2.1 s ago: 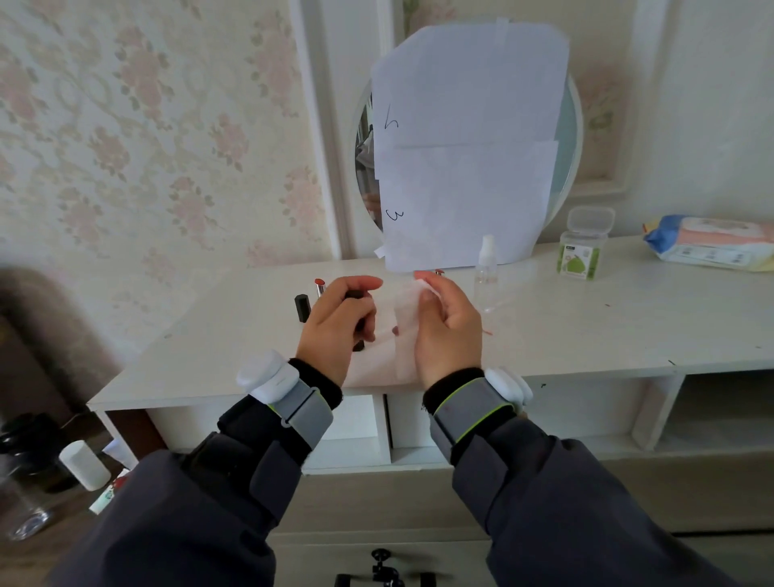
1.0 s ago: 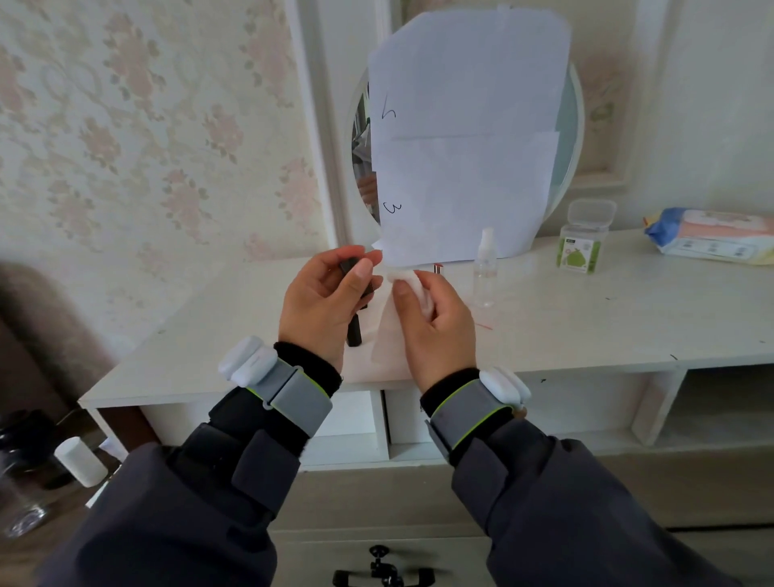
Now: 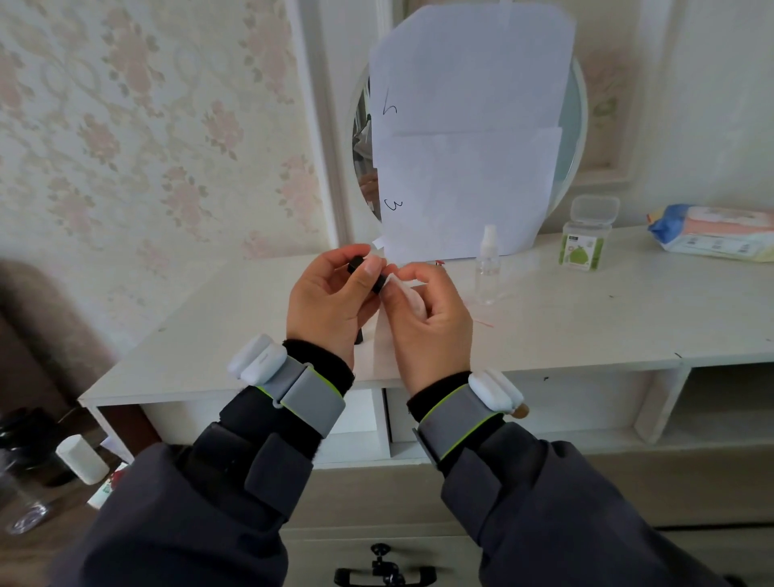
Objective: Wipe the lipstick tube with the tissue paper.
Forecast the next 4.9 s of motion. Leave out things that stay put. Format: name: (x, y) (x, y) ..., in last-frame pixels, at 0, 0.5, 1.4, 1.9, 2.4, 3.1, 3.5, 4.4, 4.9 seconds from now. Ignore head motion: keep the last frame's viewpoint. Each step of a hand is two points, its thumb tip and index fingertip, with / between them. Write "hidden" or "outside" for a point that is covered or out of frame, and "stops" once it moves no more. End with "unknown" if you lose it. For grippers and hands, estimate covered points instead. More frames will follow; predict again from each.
white tissue paper: (405, 303) (393, 304) (390, 296) (386, 287) (392, 285) (397, 276) (402, 274) (399, 282) (387, 279)
black lipstick cap: (366, 274) (360, 272) (351, 260) (352, 259) (351, 255) (358, 254) stops
left hand: (372, 260)/(370, 251) (364, 258)/(363, 249) (355, 247)/(354, 238) (355, 244)/(359, 235) (353, 237)/(354, 236) (355, 245)/(357, 244) (348, 237)/(359, 232) (351, 249)/(361, 230) (347, 248)/(357, 230)
right hand: (387, 280)/(390, 280) (386, 276)/(401, 276) (372, 281)/(381, 268) (382, 279)/(373, 259) (377, 268)/(378, 263) (379, 263)/(382, 265) (379, 260)/(377, 261) (375, 271)/(387, 274) (370, 266)/(373, 273)

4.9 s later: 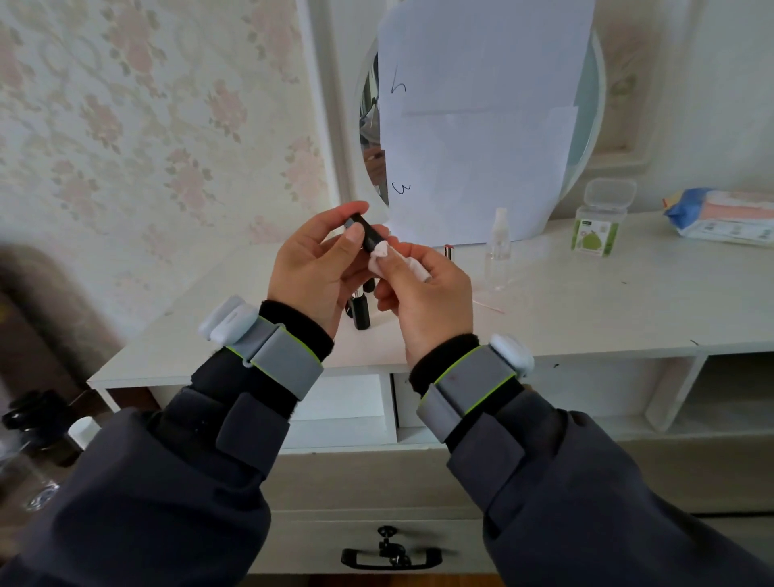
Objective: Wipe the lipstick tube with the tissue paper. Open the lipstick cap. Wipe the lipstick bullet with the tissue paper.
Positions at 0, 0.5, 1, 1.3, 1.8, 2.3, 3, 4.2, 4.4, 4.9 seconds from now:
white tissue paper: (397, 261) (372, 260) hidden hidden hidden hidden hidden (375, 297) (371, 296) (379, 290)
black lipstick cap: (365, 232) (351, 231) (333, 239) (343, 251) (360, 281) (360, 282) (372, 274) (378, 258) stops
lipstick with black and silver tube: (360, 311) (360, 311) (360, 311) (358, 297) (365, 302) (366, 302) (373, 292) hidden hidden hidden
red lipstick with black and silver tube: hidden hidden (332, 292) (332, 292) (332, 292) (332, 292) hidden (318, 272) (305, 263) (318, 273)
left hand: (356, 230)/(366, 211) (341, 227)/(350, 207) (327, 235)/(328, 215) (339, 250)/(342, 229) (356, 280)/(366, 253) (356, 283)/(370, 256) (323, 273)/(326, 260) (328, 275)/(319, 278) (319, 268)/(309, 268) (345, 271)/(358, 278)
right hand: (380, 248)/(382, 256) (370, 252)/(372, 263) (396, 279)/(382, 268) (342, 300)/(359, 296) (357, 297)/(375, 318) (358, 298)/(375, 318) (369, 297)/(379, 308) (355, 303)/(370, 279) (368, 310)/(367, 279) (367, 273)/(379, 270)

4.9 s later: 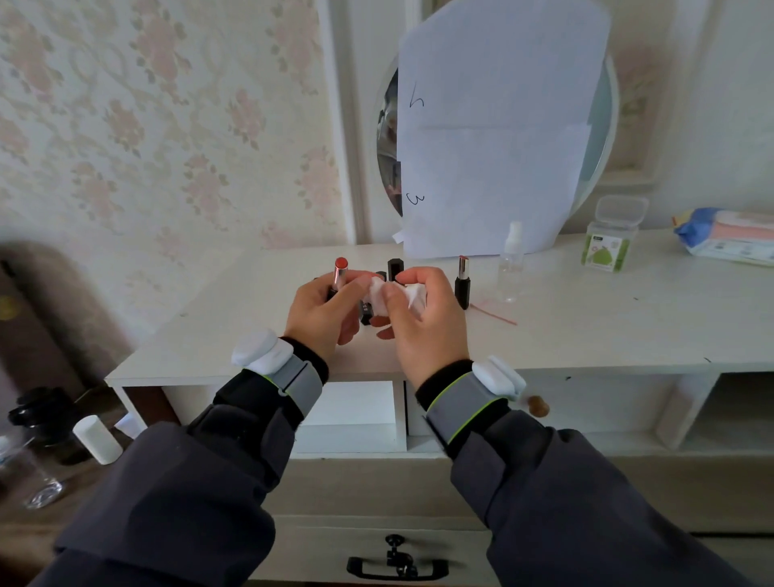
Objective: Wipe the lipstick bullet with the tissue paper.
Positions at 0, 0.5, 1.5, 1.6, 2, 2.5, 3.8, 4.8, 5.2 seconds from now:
white tissue paper: (395, 298) (381, 291) (380, 279) (376, 281) (371, 302) (368, 313) (393, 317) (393, 324) (388, 325)
red lipstick with black and silver tube: (337, 280) (318, 273) (315, 273) (314, 273) (315, 272) (310, 271) (377, 281) (381, 283) (387, 271)
left hand: (363, 278)/(375, 285) (344, 274)/(350, 280) (341, 276)/(345, 263) (339, 275)/(342, 262) (343, 275)/(348, 261) (339, 274)/(344, 265) (394, 285)/(379, 271) (386, 290)/(386, 274) (378, 292)/(385, 272)
right hand: (385, 281)/(397, 278) (380, 286)/(390, 281) (393, 291)/(399, 273) (406, 280)/(400, 292) (386, 274)/(384, 293) (382, 293)/(380, 299) (407, 274)/(392, 292) (403, 272)/(406, 262) (398, 274)/(384, 282)

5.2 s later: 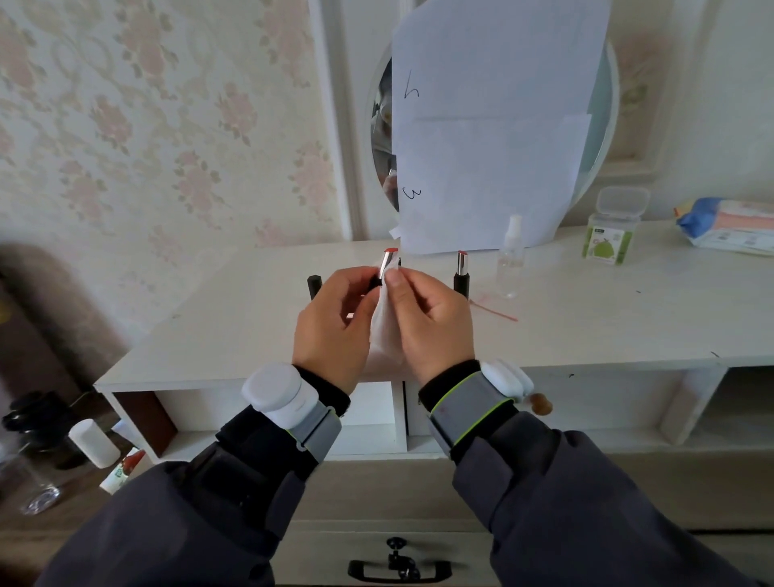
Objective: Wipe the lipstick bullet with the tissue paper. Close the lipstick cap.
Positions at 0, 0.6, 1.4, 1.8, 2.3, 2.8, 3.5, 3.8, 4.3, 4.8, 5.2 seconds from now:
red lipstick with black and silver tube: (383, 269) (373, 300) (378, 274) (380, 277) (383, 271) (346, 279) (362, 281) (359, 278) (362, 290) (361, 290) (316, 282)
left hand: (375, 290)/(381, 270) (383, 319)/(392, 282) (384, 316)/(386, 283) (383, 313)/(386, 283) (373, 316)/(390, 276) (352, 282)/(346, 269) (365, 270)/(357, 268) (358, 262)/(362, 260) (377, 269)/(352, 268) (364, 269)/(353, 271) (318, 269)/(327, 267)
right hand: (396, 271)/(381, 279) (396, 270)/(383, 285) (383, 275)/(373, 283) (382, 278)/(374, 281) (381, 278)/(374, 279) (393, 282)/(384, 287) (356, 298)/(363, 302) (358, 299)/(355, 305) (352, 306)/(367, 307) (352, 308)/(364, 309) (354, 305)/(363, 286)

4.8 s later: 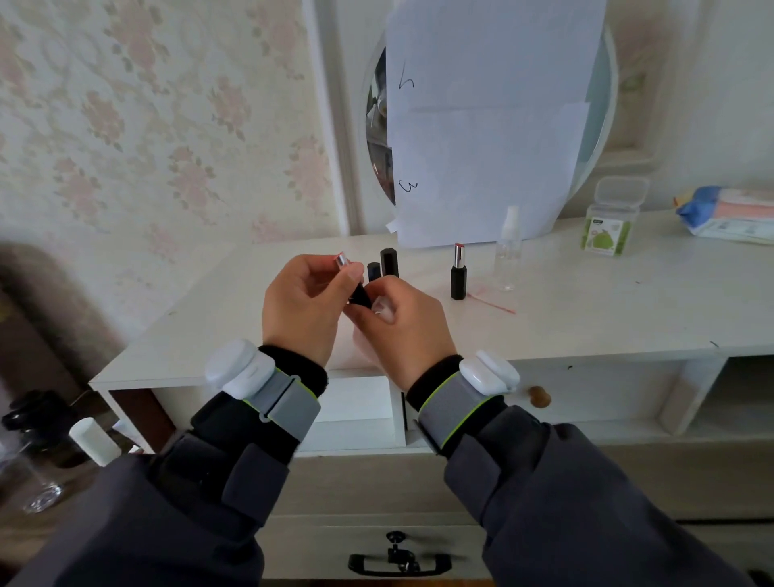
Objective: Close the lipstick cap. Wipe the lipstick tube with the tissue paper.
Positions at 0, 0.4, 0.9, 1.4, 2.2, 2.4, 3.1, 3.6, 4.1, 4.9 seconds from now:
white tissue paper: (375, 322) (380, 317) (365, 330) (365, 324) (360, 328) (358, 330) (361, 330) (365, 330) (359, 312) (367, 310)
red lipstick with black and silver tube: (356, 283) (309, 276) (290, 295) (277, 288) stops
black lipstick cap: (311, 282) (311, 282) (311, 282) (311, 282) (311, 282) (308, 282) (220, 232) (263, 245) (327, 261) (337, 275)
left hand: (358, 262)/(348, 265) (312, 263)/(321, 261) (301, 294)/(294, 284) (267, 316)/(273, 285) (303, 291)/(309, 265) (316, 292)/(319, 270) (225, 230)/(224, 223) (282, 251)/(278, 231) (331, 262)/(336, 251) (340, 265)/(343, 275)
right hand: (348, 302)/(359, 302) (349, 299)/(358, 280) (346, 300)/(353, 298) (364, 313)/(360, 293) (363, 307)/(359, 302) (364, 309)/(353, 305) (363, 293)/(359, 291) (361, 282)/(354, 288) (367, 285)/(353, 282) (370, 284)/(362, 273)

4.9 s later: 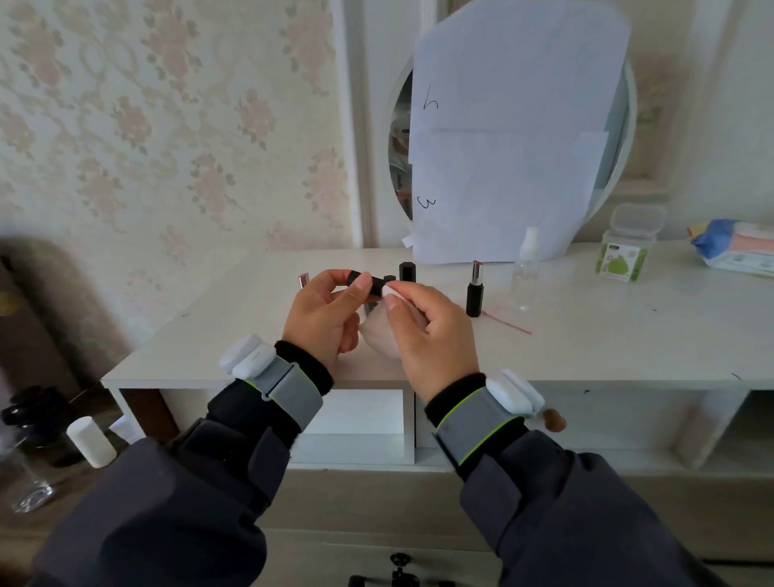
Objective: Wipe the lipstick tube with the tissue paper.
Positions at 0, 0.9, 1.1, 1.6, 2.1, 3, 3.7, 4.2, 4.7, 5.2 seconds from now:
white tissue paper: (386, 322) (399, 313) (404, 313) (399, 312) (396, 317) (411, 310) (399, 316) (399, 317) (398, 317) (397, 308)
black lipstick cap: (366, 284) (373, 292) (373, 289) (377, 294) (373, 296) (381, 298) (379, 292) (378, 296) (381, 291) (359, 279)
left hand: (361, 276)/(363, 286) (365, 284)/(373, 290) (365, 290)/(378, 281) (370, 281)/(385, 290) (363, 284)/(378, 286) (370, 293)/(381, 279) (365, 290)/(376, 277) (369, 291)/(373, 275) (372, 292)/(382, 271) (358, 276)/(362, 272)
right hand: (391, 296)/(383, 285) (393, 305)/(388, 294) (398, 300)/(402, 292) (398, 300)/(397, 281) (394, 304)/(385, 298) (404, 303)/(402, 296) (398, 300)/(395, 299) (402, 300)/(396, 300) (406, 298)/(398, 298) (411, 297)/(410, 302)

